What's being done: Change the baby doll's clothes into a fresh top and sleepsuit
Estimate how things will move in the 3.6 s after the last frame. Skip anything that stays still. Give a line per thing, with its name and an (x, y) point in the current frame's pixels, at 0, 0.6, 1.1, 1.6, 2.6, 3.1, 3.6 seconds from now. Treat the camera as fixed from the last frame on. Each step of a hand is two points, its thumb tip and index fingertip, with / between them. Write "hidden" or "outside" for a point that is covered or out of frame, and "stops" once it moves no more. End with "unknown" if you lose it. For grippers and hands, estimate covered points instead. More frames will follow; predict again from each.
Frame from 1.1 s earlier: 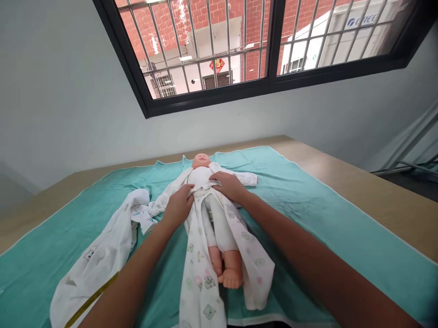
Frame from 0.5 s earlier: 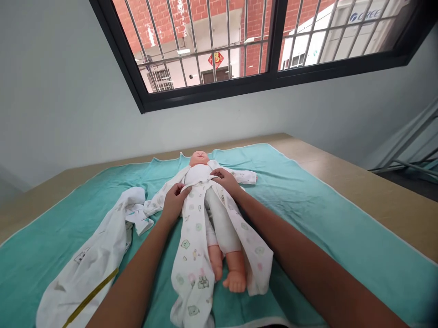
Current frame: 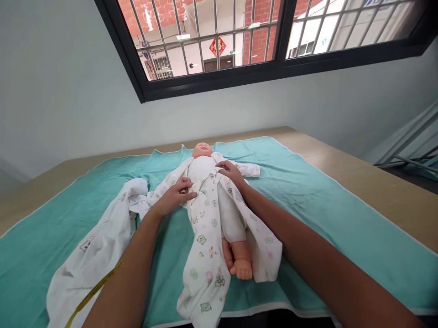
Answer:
patterned white baby pants: (216, 226) (208, 224) (207, 223) (206, 214) (207, 223) (204, 220) (197, 224)
left hand: (197, 193)/(197, 191) (186, 181)/(183, 182) (190, 181)/(188, 177) (189, 173)/(192, 175) (191, 175)/(188, 181) (189, 179)/(188, 182) (187, 179)/(186, 182)
right hand: (219, 170)/(217, 167) (218, 170)/(216, 166) (214, 169)/(210, 164) (213, 160)/(217, 166) (210, 165)/(213, 167) (215, 292)/(210, 271) (241, 252)/(228, 241)

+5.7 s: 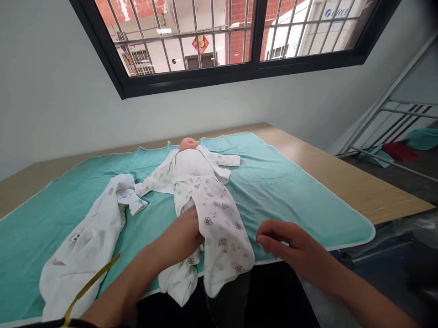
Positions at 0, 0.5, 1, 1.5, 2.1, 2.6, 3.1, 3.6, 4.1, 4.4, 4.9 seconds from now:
baby doll in white top: (196, 180) (196, 180) (191, 173) (191, 170) stops
patterned white baby pants: (209, 224) (201, 228) (199, 223) (198, 219) (197, 215) (196, 216) (194, 223) (206, 217) (207, 209) (207, 205) (204, 208)
left hand: (210, 227)/(225, 220) (177, 185)/(179, 176) (182, 167)/(182, 168) (183, 167)/(180, 169) (184, 164)/(183, 167) (183, 166)/(180, 168) (176, 180)/(175, 179) (217, 200)/(208, 211) (217, 192)/(215, 199) (242, 231)/(239, 227) (214, 186)/(216, 191)
right hand: (258, 237)/(261, 247) (202, 190)/(201, 178) (197, 166)/(200, 165) (199, 163)/(205, 163) (202, 160)/(205, 160) (203, 165)/(205, 165) (211, 177)/(211, 175) (212, 171)/(218, 169) (213, 169)/(213, 168) (212, 169)/(204, 163) (213, 170)/(201, 161)

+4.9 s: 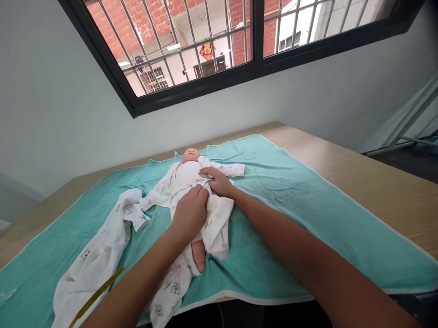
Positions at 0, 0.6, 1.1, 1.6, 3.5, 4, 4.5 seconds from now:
baby doll in white top: (190, 184) (190, 184) (190, 184) (190, 184) (185, 186) (182, 187) (180, 185)
patterned white baby pants: (200, 229) (197, 229) (197, 226) (196, 222) (192, 223) (190, 227) (188, 225)
left hand: (209, 204)/(210, 210) (193, 185)/(193, 178) (202, 175)/(198, 179) (189, 178)/(188, 177) (173, 199)/(168, 189) (169, 196)/(162, 197) (168, 194)/(167, 183)
right hand: (212, 183)/(199, 175) (212, 187)/(205, 179) (212, 192)/(210, 189) (206, 183)/(209, 184) unknown

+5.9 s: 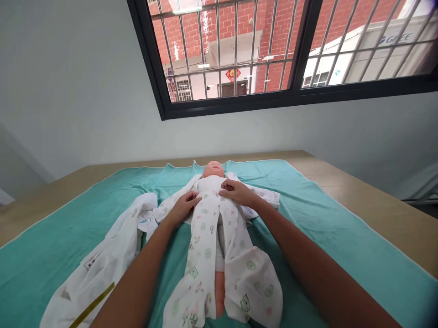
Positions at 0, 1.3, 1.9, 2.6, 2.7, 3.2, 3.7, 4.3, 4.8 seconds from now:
baby doll in white top: (214, 198) (224, 206) stops
patterned white baby pants: (220, 251) (217, 260) (218, 256) (219, 257) (219, 257) (220, 260) (220, 262) (218, 253) (223, 248)
left hand: (202, 198)/(200, 201) (201, 324)/(200, 322) (203, 318)/(194, 300) (197, 321)/(202, 316) (199, 322)/(202, 324) (206, 323)/(211, 321) (196, 292)/(192, 298) (205, 311)/(212, 317) (220, 281)/(224, 288)
right hand: (220, 193)/(223, 192) (236, 307)/(228, 287) (233, 307)/(225, 297) (229, 305)/(222, 304) (230, 306)/(224, 304) (224, 295)/(211, 295) (211, 254)/(209, 254) (209, 198)/(210, 191) (212, 196)/(214, 196)

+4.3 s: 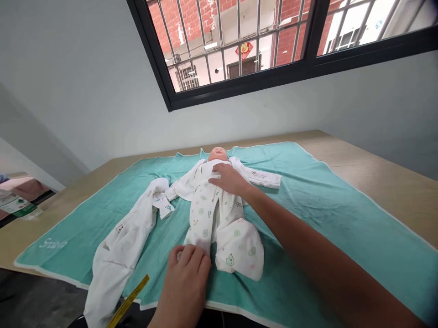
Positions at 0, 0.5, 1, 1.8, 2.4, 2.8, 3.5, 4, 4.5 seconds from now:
baby doll in white top: (214, 184) (214, 184) (214, 184) (216, 175) (218, 182) stops
patterned white baby pants: (216, 223) (221, 219) (219, 225) (214, 210) (214, 227) (216, 225) (220, 227) (225, 224) (229, 226)
left hand: (203, 261)/(208, 266) (215, 242)/(220, 248) (207, 183)/(207, 177) (206, 168)/(205, 171) (198, 191)/(198, 192) (232, 277)/(229, 245) (255, 262)/(245, 241) (253, 242)/(249, 239) (228, 218)/(235, 218)
right hand: (209, 180)/(212, 174) (213, 178)/(215, 178) (216, 172)/(220, 175) (217, 164)/(221, 165) (229, 179)/(231, 176) (232, 180)/(235, 180) stops

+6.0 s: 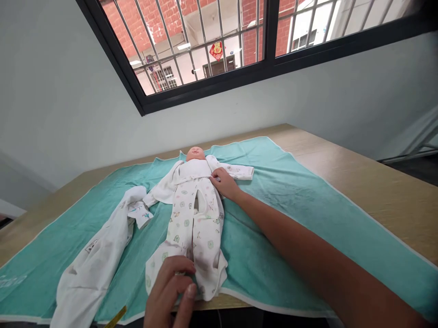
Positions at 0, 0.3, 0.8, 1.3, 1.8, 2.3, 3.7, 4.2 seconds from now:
patterned white baby pants: (194, 230) (195, 231) (196, 223) (204, 216) (200, 224) (200, 222) (189, 222) hidden
left hand: (187, 283)/(194, 295) (184, 197)/(186, 192) (190, 170)/(190, 174) (189, 165)/(189, 168) (179, 197)/(181, 196) (180, 198)/(183, 187) (171, 188)/(171, 187) unknown
right hand: (210, 177)/(213, 180) (212, 180)/(212, 180) (209, 175)/(207, 176) (207, 166)/(209, 170) (209, 177)/(213, 179) (204, 168)/(205, 173) (202, 185)/(196, 177) unknown

